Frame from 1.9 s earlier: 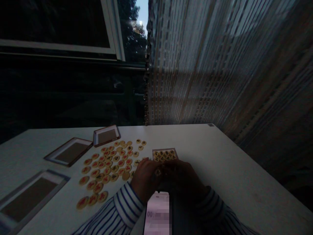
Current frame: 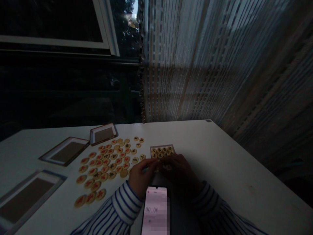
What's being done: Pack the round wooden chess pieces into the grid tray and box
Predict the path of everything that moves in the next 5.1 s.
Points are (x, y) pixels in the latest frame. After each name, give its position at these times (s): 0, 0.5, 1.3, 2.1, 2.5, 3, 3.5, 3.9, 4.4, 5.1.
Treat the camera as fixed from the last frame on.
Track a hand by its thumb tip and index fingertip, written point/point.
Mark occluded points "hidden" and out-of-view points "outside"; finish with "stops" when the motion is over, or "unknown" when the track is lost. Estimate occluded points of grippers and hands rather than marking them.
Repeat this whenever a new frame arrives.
right hand: (162, 168)/(160, 163) (165, 167)/(163, 163) (169, 164)/(169, 162) (170, 166)/(170, 164) (170, 166)/(169, 162) (170, 166)/(169, 162) (170, 166)/(169, 164) (170, 166)/(169, 163) (170, 166)/(169, 163) (175, 165)/(172, 160)

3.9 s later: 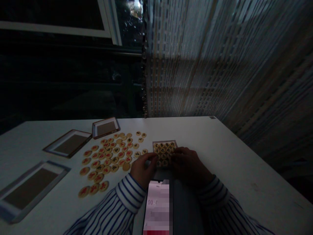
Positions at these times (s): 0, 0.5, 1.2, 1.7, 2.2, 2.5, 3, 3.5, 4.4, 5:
left hand: (156, 158)/(157, 156) (156, 158)/(157, 156) (156, 158)/(157, 156) (156, 158)/(157, 156) (156, 158)/(157, 156) (156, 158)/(157, 156) (155, 158)/(156, 155) (148, 154)/(149, 152) (118, 140)/(118, 139) (129, 157)/(130, 153)
right hand: (173, 161)/(171, 159) (173, 162)/(171, 159) (177, 161)/(175, 156) (180, 161)/(178, 157) (180, 161)/(176, 157) (179, 162)/(175, 156) (176, 161)/(173, 155) (184, 148)/(182, 148) (181, 149)/(178, 150) (170, 149)/(168, 149)

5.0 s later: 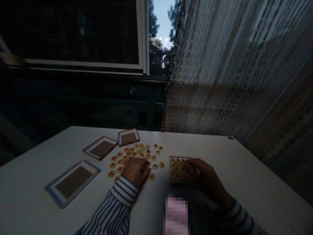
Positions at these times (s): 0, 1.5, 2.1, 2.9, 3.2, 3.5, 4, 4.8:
round wooden chess piece with red character: hidden (150, 166) (155, 163) (167, 164) (169, 168) (171, 168) (173, 167) (175, 168)
left hand: (149, 167)/(149, 164) (151, 167)/(151, 160) (156, 166)/(156, 158) (170, 164)/(169, 160) (173, 168)/(171, 166) (172, 168)/(171, 168) (173, 167)/(171, 167) (175, 169)/(173, 167)
right hand: (188, 166)/(186, 165) (182, 168)/(180, 171) (186, 163)/(184, 164) (186, 164)/(184, 165) (185, 164)/(183, 166) (185, 165)/(183, 167) (182, 170)/(180, 172) (178, 173)/(177, 168)

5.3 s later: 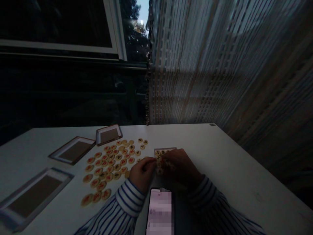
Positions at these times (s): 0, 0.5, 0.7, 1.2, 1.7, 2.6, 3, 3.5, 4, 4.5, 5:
right hand: (163, 165)/(163, 160) (169, 167)/(167, 162) (168, 167)/(168, 166) (168, 170)/(170, 170) stops

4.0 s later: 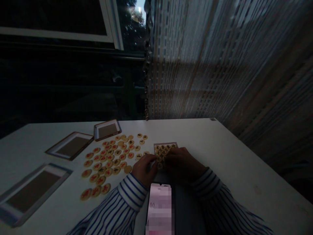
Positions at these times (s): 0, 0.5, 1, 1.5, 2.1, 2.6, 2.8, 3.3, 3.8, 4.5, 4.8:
left hand: (156, 163)/(158, 158) (156, 163)/(158, 159) (156, 163)/(158, 158) (156, 163)/(158, 159) (155, 161)/(157, 157) (151, 158)/(153, 155) (153, 159)/(155, 157) (155, 164)/(158, 161) (119, 164)/(119, 160) (98, 183)/(100, 177) (104, 189)/(104, 180)
right hand: (168, 166)/(170, 166) (167, 166)/(169, 166) (167, 166)/(169, 166) (167, 166)/(170, 166) (177, 146)/(176, 147) (180, 143)/(178, 144) (179, 144)/(177, 144) (178, 144)/(176, 145) (176, 145)/(175, 145) (147, 155)/(144, 153) (124, 173)/(121, 172)

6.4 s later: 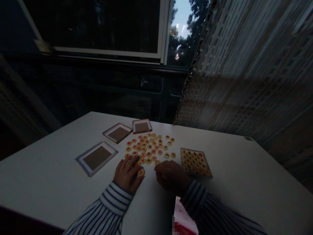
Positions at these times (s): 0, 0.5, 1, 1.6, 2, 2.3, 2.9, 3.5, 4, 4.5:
round wooden chess piece with red character: (141, 173) (142, 173) (144, 172) (153, 167) (160, 160) (166, 155) (175, 149) hidden hidden hidden
left hand: (141, 175)/(141, 168) (143, 176)/(142, 169) (144, 174)/(144, 166) (154, 168)/(152, 162) (161, 163)/(159, 157) (166, 158)/(164, 152) (176, 152)/(174, 146) (180, 158)/(181, 155) (182, 160)/(180, 156) (184, 159)/(184, 156)
right hand: (160, 173)/(156, 172) (161, 168)/(157, 167) (163, 165)/(159, 165) (169, 157)/(164, 155) (173, 154)/(169, 152) (178, 151)/(173, 149) (184, 147)/(180, 145) (188, 148)/(185, 147) (184, 158)/(185, 158) (186, 155)/(185, 156)

